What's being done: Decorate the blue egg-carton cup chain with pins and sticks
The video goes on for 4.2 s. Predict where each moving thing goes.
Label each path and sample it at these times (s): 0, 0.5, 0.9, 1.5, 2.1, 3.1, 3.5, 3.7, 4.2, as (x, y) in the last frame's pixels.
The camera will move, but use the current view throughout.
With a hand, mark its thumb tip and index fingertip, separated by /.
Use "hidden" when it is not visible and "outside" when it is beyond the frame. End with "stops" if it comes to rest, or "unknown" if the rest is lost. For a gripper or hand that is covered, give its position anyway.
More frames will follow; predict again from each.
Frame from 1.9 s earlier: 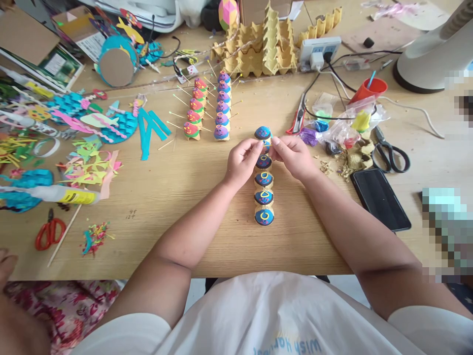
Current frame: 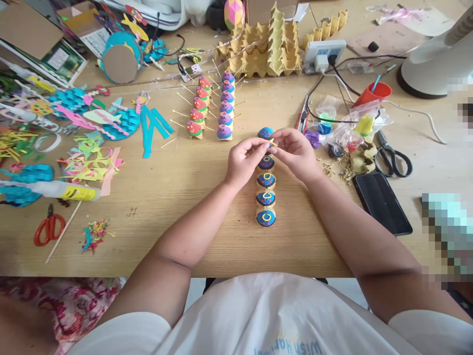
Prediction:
teal sculpting stick: hidden hidden hidden (276, 144) (273, 136) stops
left hand: (269, 144)/(270, 144) (272, 144)/(272, 146) (271, 144)/(271, 149) (253, 136)/(256, 129) (255, 136)/(257, 136) (263, 134)/(262, 139) (262, 137)/(260, 142) stops
right hand: (271, 149)/(273, 140) (274, 147)/(276, 145) (273, 148)/(271, 144) (283, 130)/(286, 135) (277, 134)/(282, 138) (270, 137)/(269, 145) (267, 138)/(268, 142) stops

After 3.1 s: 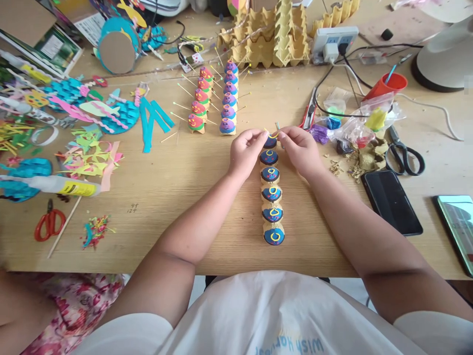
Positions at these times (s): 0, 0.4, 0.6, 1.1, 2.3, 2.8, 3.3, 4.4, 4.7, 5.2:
right hand: (277, 132)/(274, 141) (273, 133)/(274, 138) (274, 136)/(275, 138) (271, 136)/(275, 139) (271, 133)/(277, 141) (268, 132)/(274, 140) (268, 133)/(272, 137) (267, 130)/(274, 134) stops

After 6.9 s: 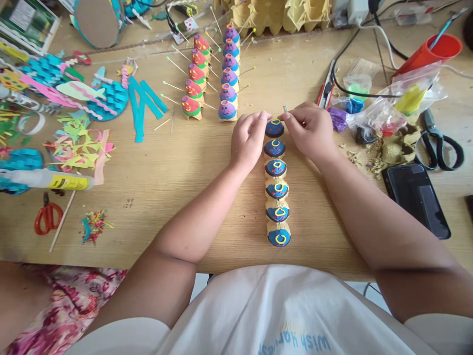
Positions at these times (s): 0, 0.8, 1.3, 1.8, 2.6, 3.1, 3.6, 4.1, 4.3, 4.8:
blue egg-carton cup chain: (276, 181) (276, 181) (276, 181) (276, 181) (276, 181) (276, 181) (278, 169) stops
teal sculpting stick: (285, 110) (286, 111) (287, 110) (287, 112) (287, 119) stops
left hand: (265, 113)/(273, 118) (260, 111)/(271, 114) (266, 118)/(277, 115) (257, 110)/(272, 114) (253, 111)/(267, 111) (253, 116)/(261, 116) (253, 117)/(263, 109) (253, 114)/(259, 107) (260, 114)/(260, 108) (262, 115)/(259, 110)
right hand: (277, 113)/(279, 122) (279, 117)/(277, 127) (282, 116)/(274, 113) (285, 120)/(275, 119) (290, 123)/(276, 115) (295, 128)/(282, 118) (293, 129)/(282, 113) (301, 115)/(293, 100) (311, 103)/(302, 93) (356, 127)/(368, 122)

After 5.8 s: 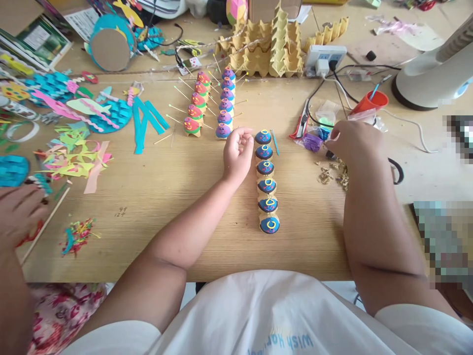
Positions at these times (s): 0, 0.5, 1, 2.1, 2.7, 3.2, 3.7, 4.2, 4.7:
small bag of green clay: (326, 116) (326, 116) (326, 116) (325, 121) (329, 122) (329, 115) (332, 110) (269, 135) (272, 138)
left hand: (252, 137)/(250, 132) (252, 136)/(250, 132) (253, 137)/(249, 132) (252, 137)/(250, 132) (252, 137)/(249, 132) (252, 137)/(249, 132) (252, 137)/(249, 132) (252, 134)/(253, 139) (256, 137)/(255, 141)
right hand: (330, 142)/(332, 139) (308, 148)/(314, 138) (309, 148)/(315, 138) (321, 129)/(320, 126) (329, 124)/(326, 118) (331, 123)/(328, 122) (334, 120)/(334, 115) (277, 135)/(278, 128) (283, 125)/(279, 133)

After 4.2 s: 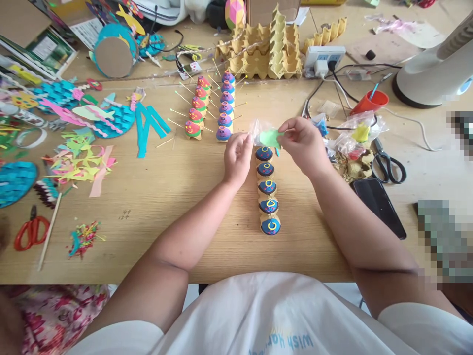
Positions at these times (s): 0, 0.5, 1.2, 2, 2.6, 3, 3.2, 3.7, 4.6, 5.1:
small bag of green clay: (268, 137) (271, 140) (272, 139) (273, 139) (271, 127) (270, 129) (273, 129) (266, 132) (260, 130) (268, 147)
left hand: (251, 137)/(253, 141) (255, 139)/(255, 143) (257, 140)/(258, 143) (264, 146)/(263, 145) (263, 147)/(261, 145) (263, 149)/(264, 149) (263, 149)/(263, 147) (262, 151)/(263, 153) (252, 140)/(251, 145) (257, 140)/(254, 152)
right hand: (277, 136)/(277, 130) (282, 127)/(278, 134) (284, 124)/(281, 135) (284, 124)/(281, 135) (263, 154)/(269, 144) (266, 152)/(264, 152) (267, 152)/(263, 151) (264, 152)/(265, 154) (260, 155)/(268, 122) (258, 160)/(259, 130)

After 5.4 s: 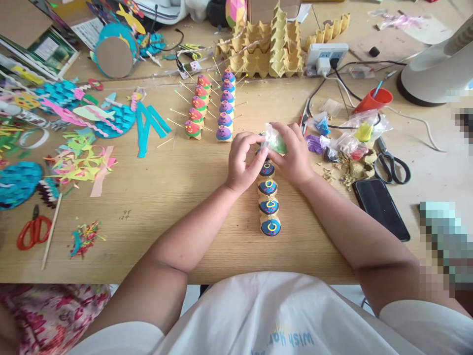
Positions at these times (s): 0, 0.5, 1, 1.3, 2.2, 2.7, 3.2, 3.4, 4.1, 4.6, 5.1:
left hand: (264, 149)/(262, 141) (260, 144)/(260, 143) (252, 140)/(253, 140) (260, 142)/(260, 141) (263, 145)/(264, 139) (267, 147)/(266, 143) (266, 146)/(265, 144) (262, 143)/(261, 142) (260, 143)/(251, 120) (265, 146)/(255, 123) (259, 144)/(249, 125)
right hand: (262, 152)/(264, 124) (264, 149)/(263, 125) (272, 142)/(266, 127) (282, 128)/(277, 142) (274, 138)/(277, 134) (273, 139)/(279, 142) (268, 143)/(274, 140) (273, 138)/(277, 137) (266, 146)/(275, 132) (267, 140)/(271, 144) (278, 124)/(287, 135)

